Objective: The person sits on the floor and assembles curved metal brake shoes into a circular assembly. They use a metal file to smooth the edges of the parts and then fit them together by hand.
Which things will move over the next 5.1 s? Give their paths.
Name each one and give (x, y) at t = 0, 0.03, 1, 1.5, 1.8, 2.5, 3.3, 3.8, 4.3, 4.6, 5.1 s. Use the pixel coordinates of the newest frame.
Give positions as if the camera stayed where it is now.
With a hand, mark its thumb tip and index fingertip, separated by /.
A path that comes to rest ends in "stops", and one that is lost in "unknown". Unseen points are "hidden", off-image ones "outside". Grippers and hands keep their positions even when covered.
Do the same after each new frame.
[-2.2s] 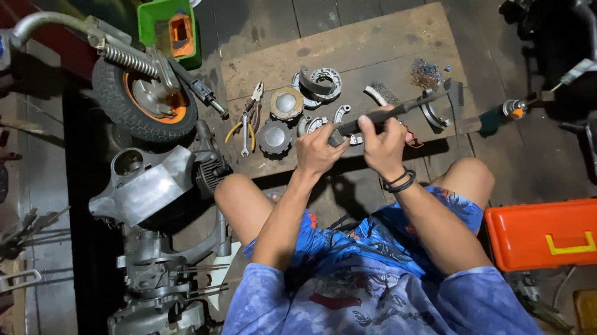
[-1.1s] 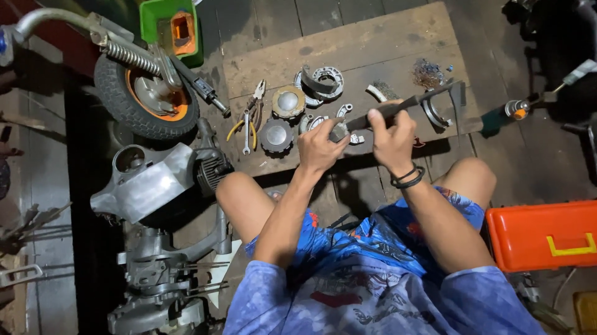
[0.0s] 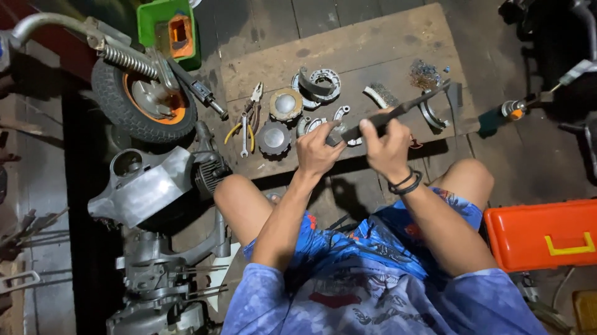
long dark metal file: (392, 114) (390, 115) (396, 113) (409, 107) (404, 104) (400, 110) (390, 120) (381, 117) (376, 105) (376, 101) (371, 104)
left hand: (349, 134)/(339, 123) (349, 134)/(338, 123) (350, 132)/(340, 124) (352, 134)/(340, 125) (353, 137)/(344, 126) (352, 137)/(343, 126) (353, 136)/(341, 126) (349, 139)/(339, 127) (348, 142)/(340, 131) (351, 146)/(342, 134) (351, 147)/(340, 137)
right hand: (366, 120)/(370, 131) (369, 117)/(372, 128) (371, 117)/(375, 122) (384, 109)/(386, 115) (380, 105)/(384, 112) (374, 111)/(376, 120) (364, 121)/(365, 126) (359, 120)/(363, 127) (354, 115)/(360, 126) (353, 116)/(363, 126) (357, 118)/(366, 127)

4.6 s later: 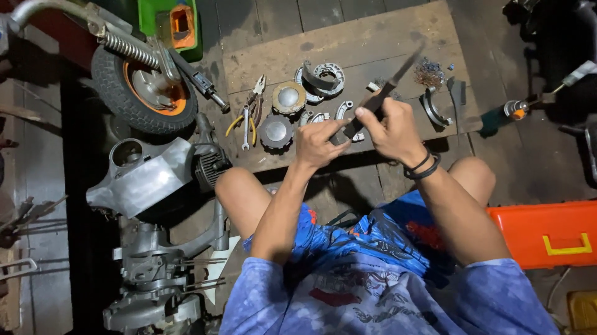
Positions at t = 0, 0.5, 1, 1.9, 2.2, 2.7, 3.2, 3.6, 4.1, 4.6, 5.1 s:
long dark metal file: (383, 93) (378, 95) (378, 95) (416, 105) (418, 95) (413, 100) (385, 112) (372, 121) (364, 119) (362, 121) (360, 125)
curved grey brake shoe: (339, 135) (339, 136) (342, 136) (337, 125) (343, 125) (343, 129) (322, 113) (315, 111) (332, 119) stops
left hand: (355, 139)/(346, 126) (355, 140)/(344, 129) (358, 144)/(346, 131) (349, 130)/(340, 110) (354, 135)/(347, 111) (355, 135)/(349, 112) (334, 118)/(335, 102) (308, 109)/(318, 111) (342, 126)/(341, 115) (344, 130)/(342, 118) (346, 131)/(340, 120)
right hand: (359, 107)/(369, 119) (363, 109)/(372, 119) (360, 117)/(373, 124) (393, 102)/(393, 103) (386, 96)/(385, 101) (383, 103)/(383, 107) (377, 117)/(388, 112) (371, 124)/(376, 118) (365, 121)/(371, 118) (362, 123)/(369, 128) (363, 124)/(370, 140)

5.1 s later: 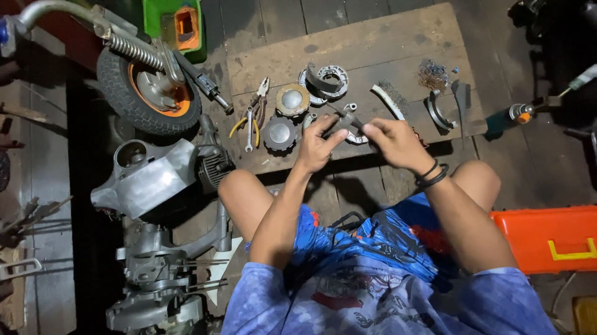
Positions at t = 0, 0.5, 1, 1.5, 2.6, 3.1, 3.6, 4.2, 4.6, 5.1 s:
long dark metal file: (364, 128) (364, 132) (366, 132) (367, 133) (369, 137) (363, 134) (361, 130) (360, 125) (364, 140) (370, 119)
curved grey brake shoe: (339, 125) (336, 125) (335, 123) (327, 122) (324, 120) (328, 121) (333, 122) (335, 122) (329, 120) (315, 131)
left hand: (349, 133)/(343, 123) (346, 134)/(344, 122) (343, 132)/(340, 119) (335, 127)/(333, 113) (328, 118)/(332, 115) (333, 119)/(332, 129) (340, 123)/(337, 127) (344, 123)/(339, 124) (336, 121)/(330, 123) (301, 107)/(300, 112)
right hand: (367, 127)/(373, 143) (366, 127)/(378, 147) (364, 126)/(376, 145) (368, 136)/(373, 139) (368, 138)/(370, 136) (358, 136)/(367, 136) (358, 133)/(368, 135) (357, 129)/(369, 129) (360, 126)/(371, 145) (362, 127)/(364, 126)

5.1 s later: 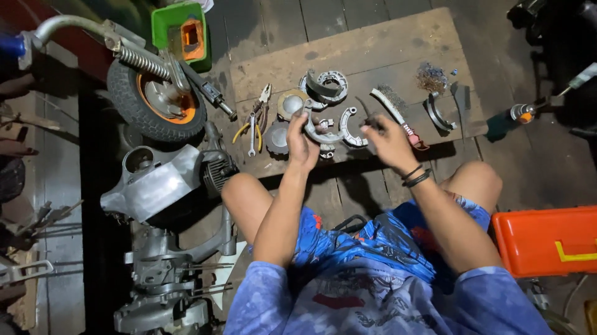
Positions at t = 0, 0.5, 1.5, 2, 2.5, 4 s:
long dark metal file: (371, 121) (370, 123) (390, 121) (428, 115) (421, 115) (419, 117)
curved grey brake shoe: (317, 133) (325, 124) (297, 105) (324, 121) (336, 130) (337, 142)
left hand: (304, 110)/(303, 115) (308, 110)/(315, 103) (308, 113)/(292, 108) (332, 121)/(320, 119) (342, 127)/(329, 123) (329, 105)/(331, 89)
right hand: (363, 128)/(366, 127) (353, 128)/(352, 126) (385, 130)/(387, 118) (431, 129)/(436, 117) (420, 125)/(427, 121) (409, 124)/(414, 120)

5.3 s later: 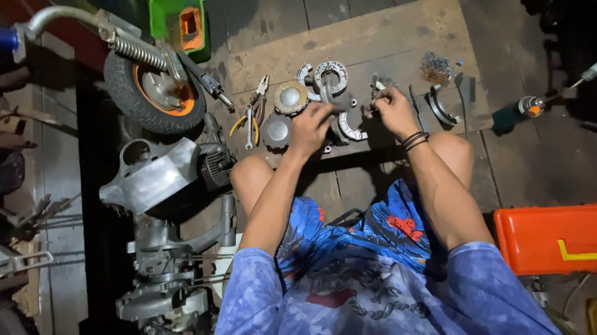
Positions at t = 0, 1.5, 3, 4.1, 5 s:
dark-lined curved brake shoe: (329, 100) (349, 119) (354, 125) (357, 123) (359, 121)
left hand: (333, 116)/(333, 107) (325, 123)/(321, 114) (287, 97)/(290, 103) (301, 107)/(266, 85) (305, 106)/(272, 79)
right hand: (370, 105)/(372, 101) (352, 136)/(361, 123) (357, 134)/(363, 123) (358, 131)/(365, 122) (361, 129)/(366, 121)

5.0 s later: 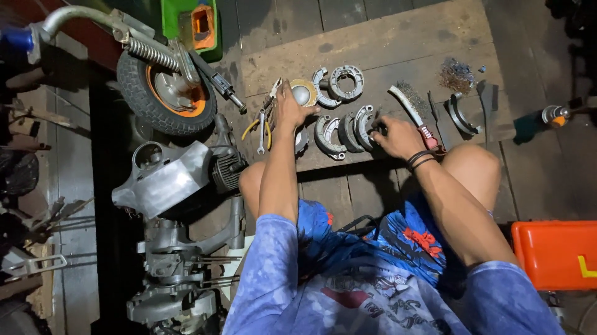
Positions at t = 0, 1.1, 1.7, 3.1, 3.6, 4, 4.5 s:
left hand: (318, 109)/(285, 80) (320, 108)/(288, 79) (317, 105)/(285, 79) (314, 110)/(283, 84) (313, 111)/(280, 88) (312, 113)/(279, 89) (343, 104)/(345, 88)

